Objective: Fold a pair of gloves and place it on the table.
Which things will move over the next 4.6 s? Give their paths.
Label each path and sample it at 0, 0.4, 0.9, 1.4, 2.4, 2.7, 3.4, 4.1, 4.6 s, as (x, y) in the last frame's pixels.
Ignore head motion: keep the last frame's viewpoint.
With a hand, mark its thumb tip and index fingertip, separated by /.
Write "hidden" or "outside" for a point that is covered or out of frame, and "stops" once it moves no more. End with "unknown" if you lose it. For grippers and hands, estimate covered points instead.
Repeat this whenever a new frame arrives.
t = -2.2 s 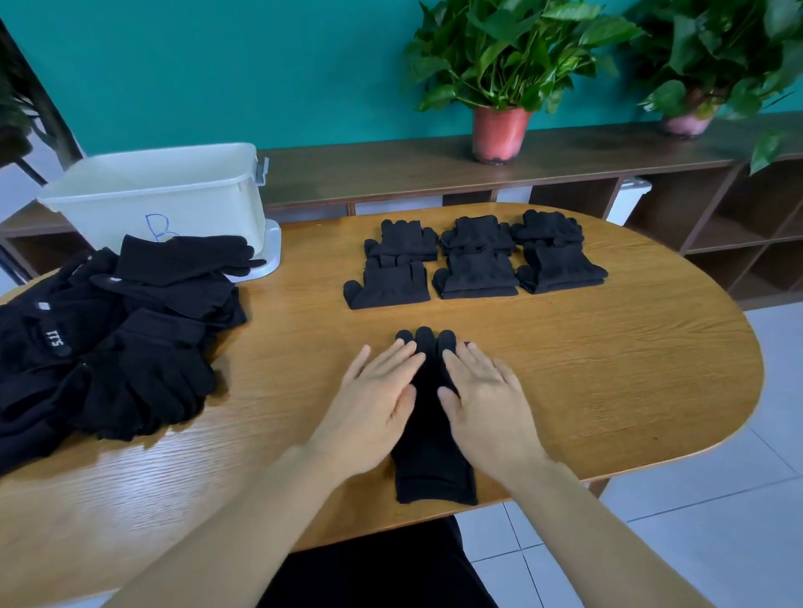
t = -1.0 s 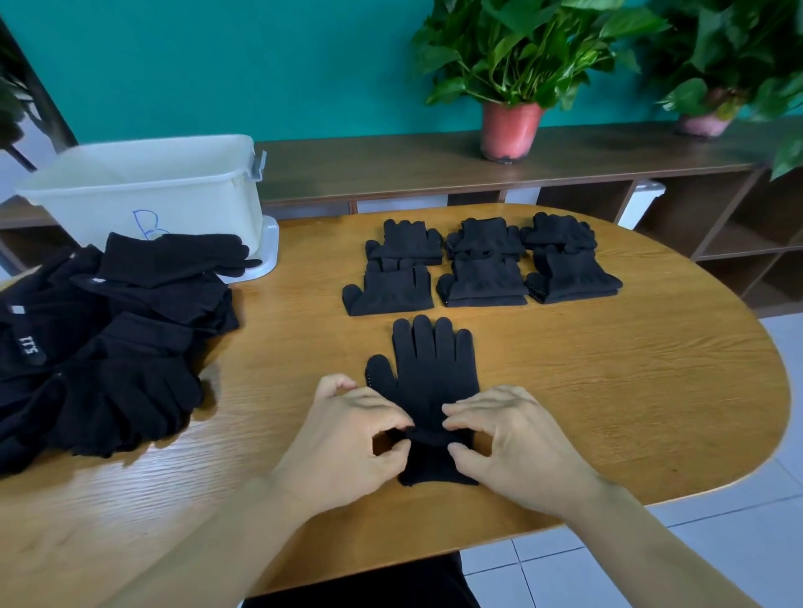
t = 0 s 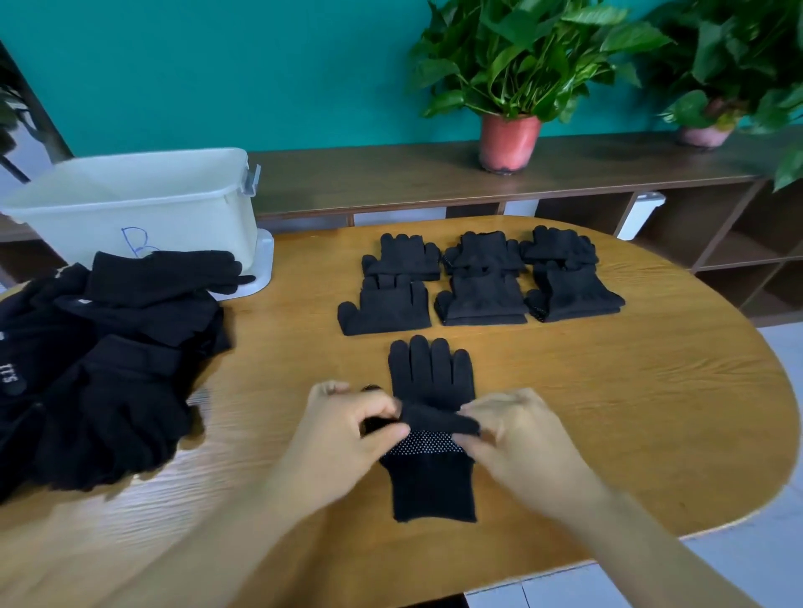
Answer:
black knit glove: (429, 386) (427, 418) (429, 426) (429, 426) (429, 426) (430, 423) (430, 440) (433, 406) (432, 403)
black knit glove with dotted palm: (430, 464) (430, 464) (430, 464) (430, 464) hidden hidden (434, 511) (433, 433) (434, 426)
left hand: (413, 424)/(408, 432) (386, 474)/(407, 471) (368, 407)/(396, 369) (430, 450)/(404, 375) (414, 514)/(412, 444) (422, 491)/(432, 450) (390, 538)/(414, 452) (404, 404)/(386, 377) (427, 465)/(432, 391)
right hand: (455, 442)/(449, 426) (477, 459)/(453, 457) (483, 410)/(465, 388) (449, 421)/(462, 362) (494, 500)/(483, 419) (433, 512)/(441, 434) (478, 492)/(454, 464) (458, 419)/(476, 394) (424, 462)/(437, 399)

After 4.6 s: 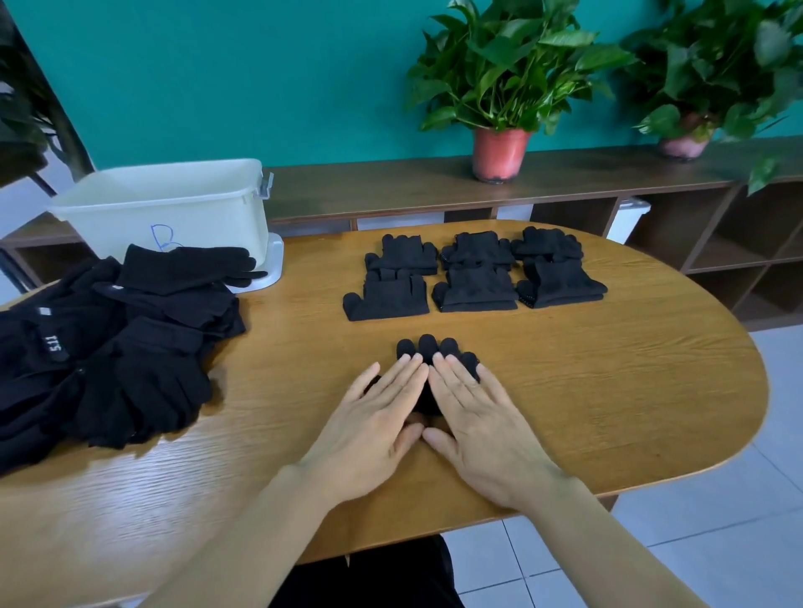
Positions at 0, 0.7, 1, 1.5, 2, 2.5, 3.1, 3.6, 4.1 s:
black knit glove: (429, 370) (431, 368) (420, 346) (383, 223) (385, 298) (396, 293) stops
black knit glove with dotted palm: (432, 395) (433, 387) (421, 353) (384, 227) hidden hidden hidden hidden hidden
left hand: (425, 420)/(429, 357) (419, 388)/(424, 368) (398, 365)/(408, 340) (369, 221)/(374, 223) (344, 331)/(365, 295) (367, 312)/(386, 276) (310, 320)/(316, 293) (134, 385)/(165, 374) (114, 277)/(122, 253)
right hand: (423, 420)/(434, 370) (445, 433)/(441, 379) (435, 341)/(417, 337) (397, 227)/(390, 232) (421, 314)/(404, 282) (408, 314)/(412, 295) (374, 318)/(368, 287) (255, 372)/(241, 344) (193, 298)/(190, 288)

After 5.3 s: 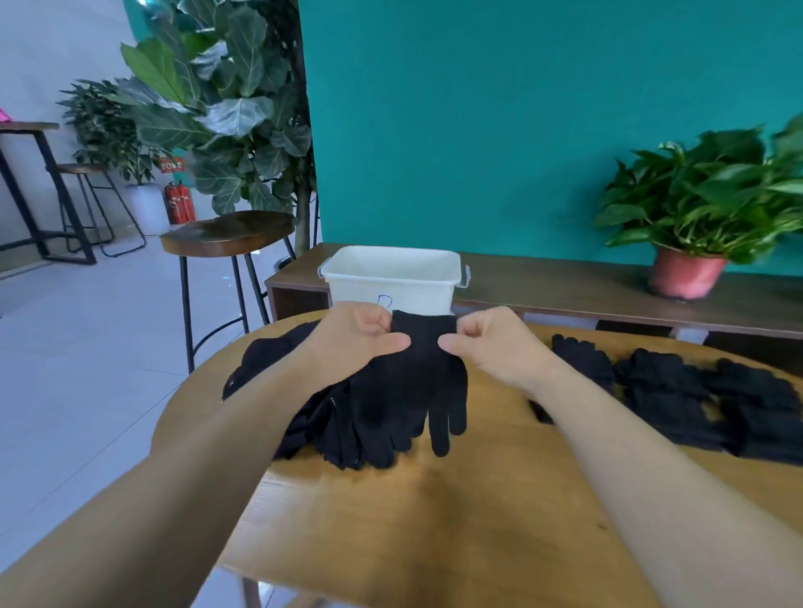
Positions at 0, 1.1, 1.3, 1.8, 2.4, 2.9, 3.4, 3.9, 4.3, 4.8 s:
black dotted glove with white logo: (423, 376) (504, 365) (516, 449) (516, 517) (510, 511) stops
black dotted glove with white logo: (361, 432) (361, 432) (361, 432) (361, 432) (361, 432) (361, 432) (361, 432) (361, 432) (339, 427) (400, 386)
left hand: (408, 337)/(390, 350) (480, 348)/(471, 363) (487, 466)/(483, 475) (455, 512)/(491, 494) (498, 530)/(493, 470) (443, 543)/(437, 478) (350, 476)/(361, 466) (331, 443)/(320, 437) (330, 419)/(329, 418) (399, 374)/(384, 323)
right hand: (440, 333)/(469, 352) (524, 341)/(553, 368) (532, 488)/(527, 489) (583, 551)/(546, 528) (534, 533)/(530, 467) (537, 526)/(535, 462) (417, 480)/(416, 466) (334, 408)/(334, 394) (347, 422)/(337, 386) (408, 347)/(402, 352)

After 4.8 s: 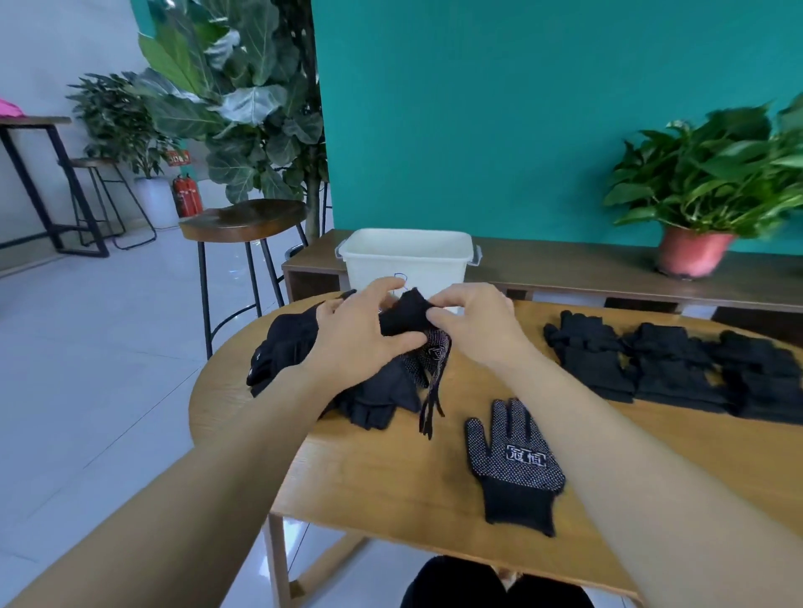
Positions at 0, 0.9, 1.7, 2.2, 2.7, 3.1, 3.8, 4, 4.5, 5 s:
black dotted glove with white logo: (423, 345) (535, 412) (536, 343) (533, 385) (519, 441) (515, 446) (515, 460) stops
left hand: (423, 333)/(407, 288) (516, 358)/(520, 378) (527, 311)/(530, 319) (518, 379)/(516, 387) (493, 479)/(480, 488) (479, 475)/(485, 477) (462, 443)/(488, 439) (501, 428)/(519, 394) (498, 454)/(482, 406) (488, 504)/(478, 452)
right hand: (430, 309)/(424, 315) (538, 362)/(535, 370) (553, 315)/(555, 328) (551, 378)/(583, 398) (549, 535)/(529, 487) (554, 520)/(526, 487) (584, 476)/(557, 429) (528, 433)/(531, 394) (536, 450)/(550, 413) (562, 497)/(552, 442)

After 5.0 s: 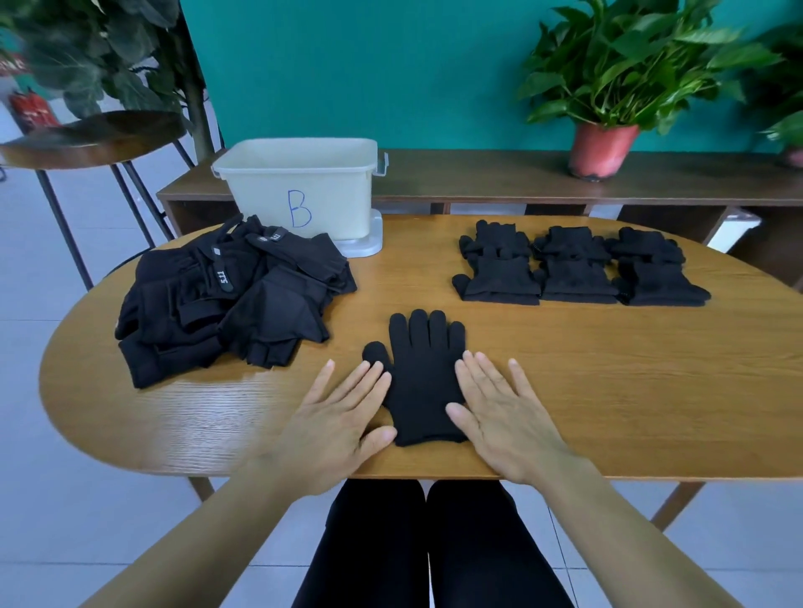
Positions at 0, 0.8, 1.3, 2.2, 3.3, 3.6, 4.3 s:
black dotted glove with white logo: hidden hidden (431, 415) (437, 372) (432, 358) (428, 357) (453, 341)
black dotted glove with white logo: (423, 376) (424, 371) (428, 375) (437, 351) (432, 340) (430, 341) (456, 333)
left hand: (393, 421)/(386, 373) (407, 437)/(408, 431) (407, 432)/(417, 380) (397, 367)/(402, 328) (414, 356)/(415, 340) (419, 362)/(413, 332) (418, 364)/(429, 334)
right hand: (461, 403)/(459, 352) (424, 431)/(436, 395) (452, 404)/(438, 379) (477, 367)/(484, 336) (450, 365)/(436, 338) (451, 375)/(440, 344) (487, 327)/(459, 303)

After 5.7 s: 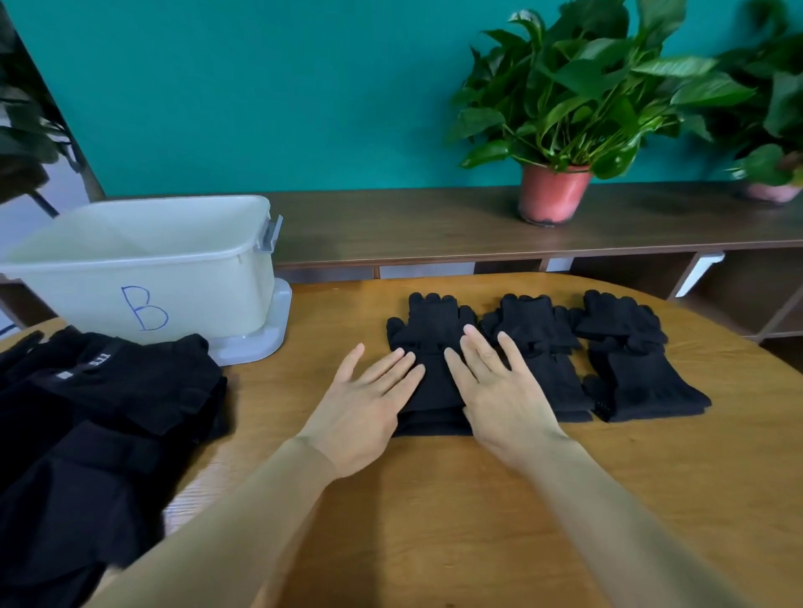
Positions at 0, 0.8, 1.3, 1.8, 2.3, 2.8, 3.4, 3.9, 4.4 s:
black fingerless glove: (82, 495) (82, 495) (82, 495) (82, 495) (82, 495) (71, 527) outside outside outside
left hand: (391, 404)/(418, 358) (427, 410)/(428, 352) (343, 460)/(336, 400) (20, 592)/(49, 508) (74, 480)/(59, 443) (41, 485)/(19, 477) (81, 552)/(83, 511) outside/(249, 601) outside/(284, 606)
right hand: (470, 409)/(463, 352) (442, 411)/(445, 370) (397, 443)/(400, 380) (151, 555)/(165, 464) (100, 466)/(127, 401) (123, 469)/(114, 459) (199, 500)/(228, 513) outside (399, 603)/outside

